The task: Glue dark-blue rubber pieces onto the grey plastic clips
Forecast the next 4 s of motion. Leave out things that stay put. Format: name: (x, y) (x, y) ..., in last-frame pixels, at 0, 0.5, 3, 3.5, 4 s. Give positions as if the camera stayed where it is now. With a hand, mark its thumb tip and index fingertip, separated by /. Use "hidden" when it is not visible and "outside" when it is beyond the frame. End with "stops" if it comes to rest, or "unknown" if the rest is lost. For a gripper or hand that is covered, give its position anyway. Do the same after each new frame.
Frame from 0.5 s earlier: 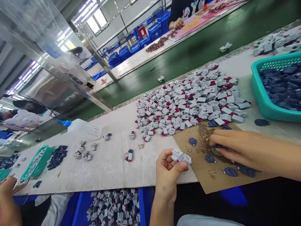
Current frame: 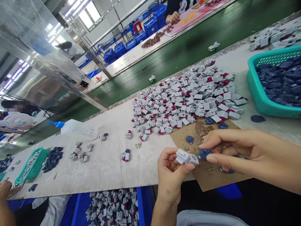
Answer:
grey plastic clip: (187, 158) (188, 157) (187, 163) (192, 165) (177, 155)
dark-blue rubber piece: hidden (205, 154) hidden hidden (190, 159)
left hand: (198, 163)/(181, 154) (196, 161)/(184, 154) (200, 171)/(181, 159) (205, 171)/(187, 156) (182, 160)/(180, 148)

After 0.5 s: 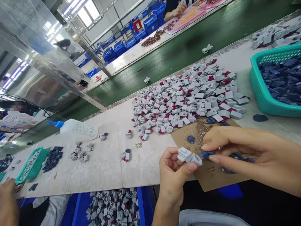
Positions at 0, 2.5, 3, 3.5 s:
grey plastic clip: (189, 157) (189, 163) (193, 165) (178, 155)
dark-blue rubber piece: (207, 154) hidden hidden (191, 159)
left hand: (198, 162)/(185, 154) (202, 171)/(183, 160) (207, 171)/(188, 156) (183, 160)/(181, 148)

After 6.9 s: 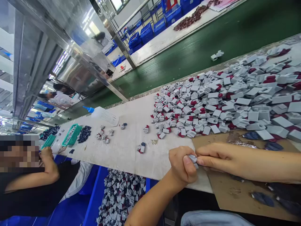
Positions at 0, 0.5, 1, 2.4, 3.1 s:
grey plastic clip: (193, 160) (183, 160) (194, 164) (188, 159) (190, 153)
dark-blue rubber piece: hidden (192, 161) (203, 166) (199, 153) (200, 148)
left hand: (189, 157)/(196, 160) (177, 155)/(186, 159) (189, 161)/(197, 160) (207, 164)/(189, 145) (199, 155)/(196, 146)

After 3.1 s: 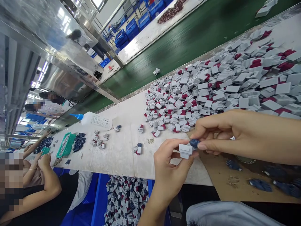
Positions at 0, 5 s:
grey plastic clip: (186, 151) (118, 145)
dark-blue rubber piece: (195, 144) (119, 141)
left hand: (195, 152)/(191, 142) (202, 132)/(203, 130)

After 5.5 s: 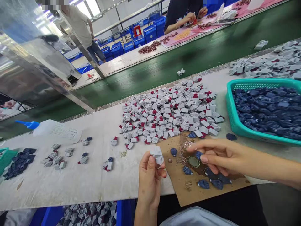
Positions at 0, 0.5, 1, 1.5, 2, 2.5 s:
grey plastic clip: (157, 155) (160, 163) (173, 174) (172, 176) (173, 170) (176, 165)
dark-blue rubber piece: (199, 155) (195, 159) (190, 166) (185, 170) (185, 168) (185, 167)
left hand: (153, 154)/(157, 152) (167, 167)/(161, 160) (184, 177)/(172, 169) (182, 176)/(171, 171) (180, 171)/(172, 169) (181, 172)/(175, 154)
right hand: (196, 156)/(188, 153) (193, 161)/(201, 164) (190, 173)/(194, 166) (185, 176)/(195, 178) unknown

